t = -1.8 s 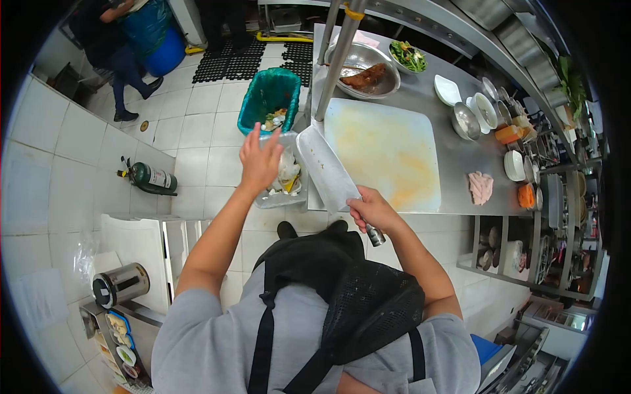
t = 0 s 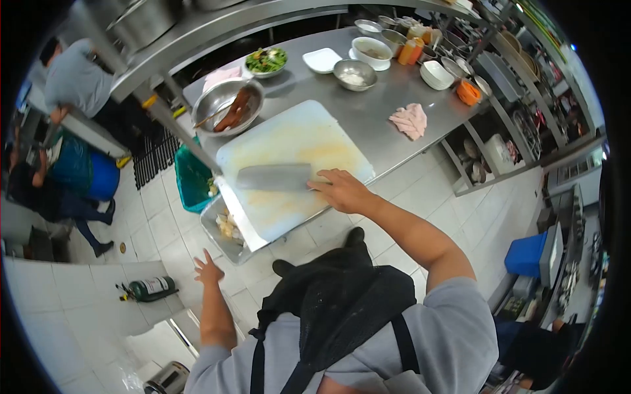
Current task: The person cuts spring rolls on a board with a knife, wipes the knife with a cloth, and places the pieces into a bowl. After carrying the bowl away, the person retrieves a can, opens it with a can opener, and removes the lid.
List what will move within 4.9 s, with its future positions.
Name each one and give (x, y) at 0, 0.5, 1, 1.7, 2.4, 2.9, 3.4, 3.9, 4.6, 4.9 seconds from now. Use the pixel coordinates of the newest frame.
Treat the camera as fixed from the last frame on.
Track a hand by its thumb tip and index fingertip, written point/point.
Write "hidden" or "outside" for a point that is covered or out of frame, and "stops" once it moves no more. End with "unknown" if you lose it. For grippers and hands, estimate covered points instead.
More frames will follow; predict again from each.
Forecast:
pink cloth: (409, 120) (412, 120) (409, 112) (417, 94) (430, 107) stops
white bowl of soup with underplate: (372, 52) (372, 52) (372, 52) (372, 52) (374, 58) (377, 59) (387, 65) (405, 81) (408, 96) (408, 100)
left hand: (221, 261)/(200, 247) (280, 150)/(264, 138) (410, 118)/(408, 104) (415, 107)/(411, 99) (402, 95)/(392, 87) (399, 92)/(389, 86) (391, 83)/(382, 82) (385, 73)/(379, 82) (393, 86)/(380, 89) (400, 93)/(384, 95)
right hand: (330, 191)/(314, 179) (421, 127)/(425, 108) (415, 108)/(404, 105) (417, 83)/(415, 87) (384, 55)/(381, 56) (387, 57)/(384, 56) (402, 69)/(397, 67) (421, 82)/(412, 78) (415, 80)/(407, 87) (412, 80)/(400, 87)

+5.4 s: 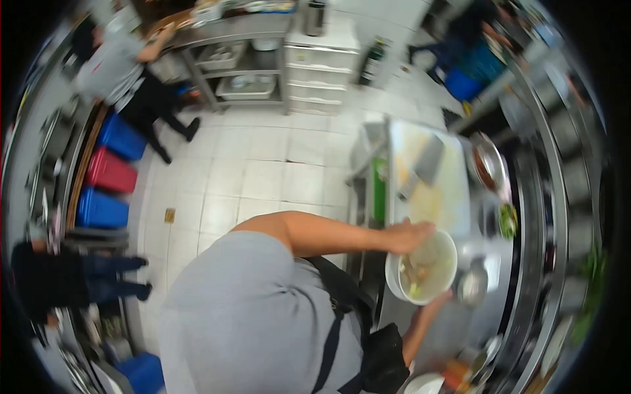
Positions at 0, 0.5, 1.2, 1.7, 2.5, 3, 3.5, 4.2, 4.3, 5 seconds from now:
white bowl of soup with underplate: (424, 266) (373, 168) (295, 47) (253, 25) (237, 22) (237, 22) hidden hidden hidden hidden
left hand: (433, 227)/(429, 224) (353, 123)/(360, 125) (263, 33)/(274, 39) (229, 18)/(237, 21) (210, 29)/(211, 34) (294, 63)/(295, 62) (364, 126)/(368, 128) (389, 202)/(388, 205) (382, 193)/(382, 199) (392, 196)/(397, 212)
right hand: (447, 288)/(442, 278) (412, 180)/(405, 176) (320, 32)/(318, 35) (271, 12)/(273, 13) (263, 11)/(267, 10) (308, 104)/(283, 115) (321, 186)/(297, 152) (403, 247)/(382, 238) (398, 292)/(375, 281) (513, 349)/(514, 351)

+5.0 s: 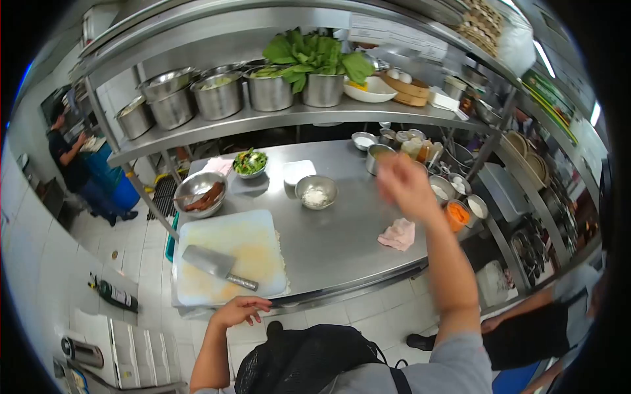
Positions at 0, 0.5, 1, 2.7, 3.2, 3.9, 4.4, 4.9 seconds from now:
left hand: (256, 310)/(269, 302) (217, 303)/(224, 291) (292, 322)/(304, 318) outside (468, 391)/(466, 390) (514, 387)/(512, 388) unknown
right hand: (381, 173)/(381, 165) (358, 64)/(353, 68) (336, 375)/(342, 377) outside outside unknown

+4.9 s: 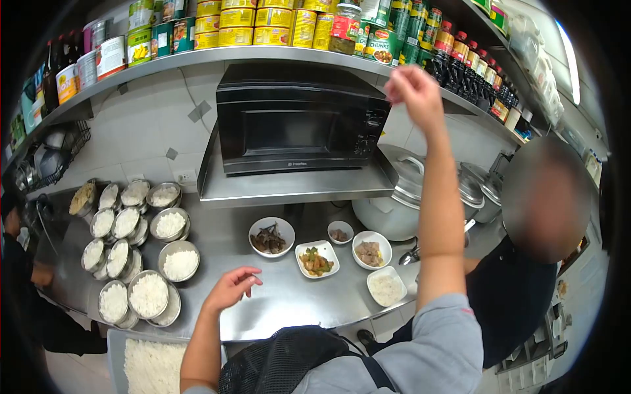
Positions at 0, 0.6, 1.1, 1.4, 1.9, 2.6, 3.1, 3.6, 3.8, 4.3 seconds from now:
green and yellow can: hidden outside (436, 16) (456, 106) (421, 366) hidden hidden hidden hidden hidden
left hand: (254, 279)/(259, 272) (232, 321)/(234, 319) (233, 293)/(235, 287) (244, 273)/(251, 268) (312, 345)/(322, 344) outside outside unknown
right hand: (393, 72)/(390, 74) outside (443, 13)/(448, 16) (481, 109)/(464, 92) (457, 355)/(441, 325) unknown

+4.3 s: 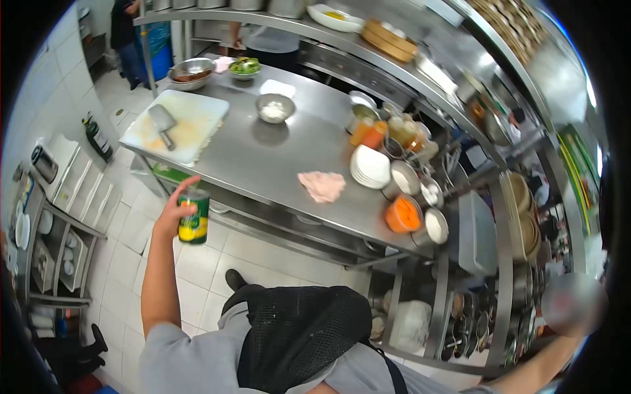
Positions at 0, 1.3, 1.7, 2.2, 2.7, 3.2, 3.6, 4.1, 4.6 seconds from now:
green and yellow can: (193, 216) (189, 113) (191, 109) (190, 109) (189, 107) (182, 110) (182, 110) (182, 110) (176, 109)
metal can opener: hidden (216, 112) (206, 114) (207, 115) (205, 113) (198, 111) (190, 114) (189, 117) (184, 116)
left hand: (194, 209)/(198, 176) (199, 122)/(188, 94) (196, 117)/(187, 91) (196, 116)/(188, 91) (194, 114)/(188, 88) (185, 119)/(177, 121) (192, 114)/(193, 124) (186, 121)/(186, 126) (183, 121)/(184, 126)

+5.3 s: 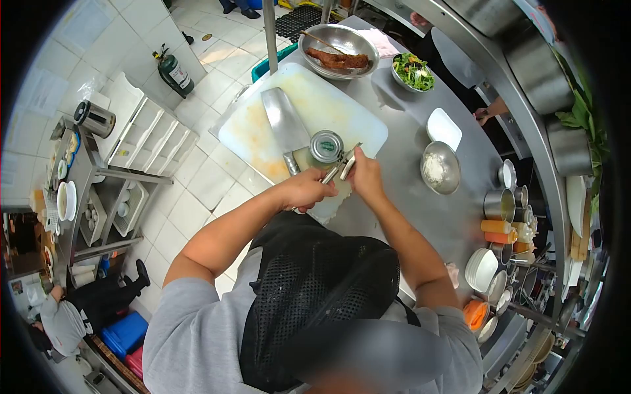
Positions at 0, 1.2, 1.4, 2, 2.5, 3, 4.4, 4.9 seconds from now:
green and yellow can: (325, 150) (324, 159) (322, 161) (316, 157) (317, 153) (308, 160) stops
metal can opener: (335, 170) (349, 170) (351, 169) (347, 165) (344, 160) (329, 175) (324, 177) (322, 177)
left hand: (336, 190)/(332, 186) (349, 201)/(342, 202) (351, 201)/(345, 203) (343, 197)/(342, 198) (344, 192)/(343, 190) (339, 200)/(332, 202) (320, 200)/(314, 195) (319, 201)/(317, 194)
right hand: (344, 158)/(352, 154) (331, 160)/(328, 140) (315, 167)/(309, 149) (293, 184)/(286, 169) (306, 179)/(300, 165) (341, 150)/(335, 162) (337, 161)/(336, 170) (327, 167)/(338, 160)

